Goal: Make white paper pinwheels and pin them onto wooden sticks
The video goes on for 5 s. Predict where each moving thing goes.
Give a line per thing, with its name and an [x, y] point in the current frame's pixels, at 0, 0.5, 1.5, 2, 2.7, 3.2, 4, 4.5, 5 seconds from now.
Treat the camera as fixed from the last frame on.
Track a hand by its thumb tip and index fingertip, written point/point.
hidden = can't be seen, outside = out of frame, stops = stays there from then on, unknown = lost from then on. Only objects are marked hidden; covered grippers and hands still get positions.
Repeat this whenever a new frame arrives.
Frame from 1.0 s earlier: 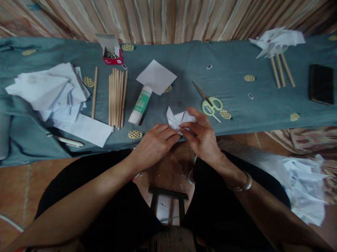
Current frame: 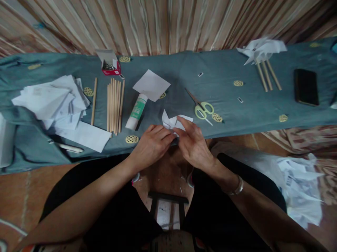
left hand: [172, 141]/[174, 138] [163, 129]/[167, 128] [171, 136]/[171, 134] [167, 141]/[171, 139] [172, 138]/[174, 133] [173, 139]/[177, 136] stops
right hand: [181, 139]/[172, 129] [191, 132]/[184, 120] [190, 134]/[180, 129] [185, 144]/[179, 129] [178, 132]/[178, 133] [178, 132]/[179, 133] [184, 126]/[179, 126] [182, 127]/[178, 127] [181, 128]/[177, 128]

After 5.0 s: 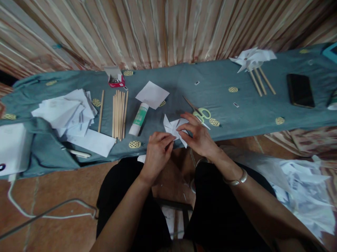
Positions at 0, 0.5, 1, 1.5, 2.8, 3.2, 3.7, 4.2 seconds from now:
white paper pinwheel: [175, 130] [174, 128] [174, 130] [174, 127] [178, 113] [176, 113] [177, 110] [183, 111]
left hand: [173, 141]/[177, 139] [172, 141]/[177, 138] [169, 139]/[172, 135] [162, 143]/[159, 134] [179, 116]/[174, 108] [179, 118]/[174, 108] [176, 113]/[172, 104] [182, 115]/[178, 105]
right hand: [180, 132]/[176, 133] [180, 135]/[173, 133] [176, 140]/[172, 135] [179, 134]/[172, 134] [182, 133]/[175, 118] [183, 130]/[174, 118] [190, 114]/[198, 91] [185, 115]/[190, 101]

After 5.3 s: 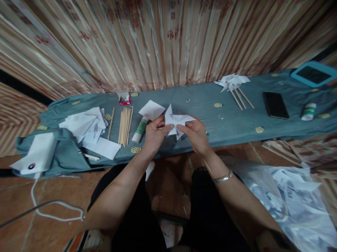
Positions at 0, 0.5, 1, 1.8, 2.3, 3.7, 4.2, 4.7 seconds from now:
white paper pinwheel: [176, 123] [176, 123] [175, 124] [168, 116] [171, 117] [172, 120] [172, 120] [170, 119]
left hand: [176, 126]/[172, 117] [175, 125]/[172, 117] [176, 126]/[172, 119] [169, 120]/[166, 114] [173, 121]/[170, 115] [176, 124]/[172, 117] [175, 124]/[172, 118] [171, 123]/[168, 116]
right hand: [177, 125]/[179, 115] [177, 125]/[178, 116] [175, 127]/[178, 117] [173, 130]/[171, 130] [177, 126]/[176, 127] [177, 126]/[177, 128] [176, 126]/[177, 128] [182, 124]/[185, 118]

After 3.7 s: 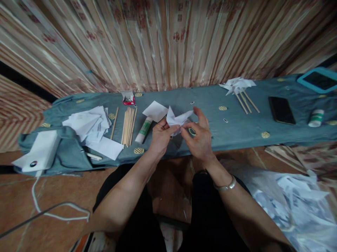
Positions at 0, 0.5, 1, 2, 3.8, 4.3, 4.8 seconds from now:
white paper pinwheel: [178, 122] [178, 122] [175, 120] [184, 127] [172, 128] [165, 120] [127, 110]
left hand: [182, 126]/[178, 119] [181, 126]/[177, 119] [177, 124]/[173, 118] [185, 130]/[181, 121] [175, 132]/[171, 122] [161, 120]/[157, 112] [128, 113]/[126, 109]
right hand: [183, 128]/[182, 130] [182, 129]/[182, 130] [188, 127]/[191, 120] [185, 130]/[187, 131] [172, 134]/[175, 133] [177, 113]/[175, 115] unknown

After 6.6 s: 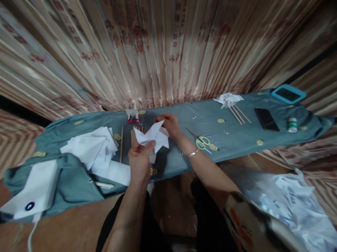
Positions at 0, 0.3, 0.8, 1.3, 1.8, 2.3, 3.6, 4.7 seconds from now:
white paper pinwheel: [153, 137] [160, 139] [168, 140] [168, 139] [176, 142] [179, 145] stops
small metal thumbtack: hidden [177, 137] [190, 144] hidden hidden hidden [184, 148] [182, 151]
left hand: [157, 140]/[150, 136] [164, 142]/[156, 135] [171, 145]/[164, 137] [172, 143]/[163, 136] [180, 146]/[171, 136] [184, 149]/[173, 139] [184, 147]/[175, 137] [184, 150]/[175, 139]

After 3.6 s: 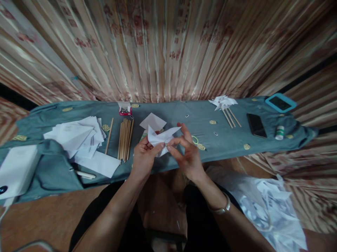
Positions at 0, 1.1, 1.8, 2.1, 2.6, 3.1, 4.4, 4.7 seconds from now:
white paper pinwheel: [163, 139] [162, 142] [163, 143] [163, 143] [163, 143] [163, 143] [167, 146] [168, 146]
left hand: [166, 143]/[160, 133] [165, 146]/[159, 135] [168, 147]/[161, 136] [168, 148]/[161, 136] [167, 148]/[161, 135] [168, 149]/[161, 135] [170, 151]/[165, 138] [169, 150]/[165, 140]

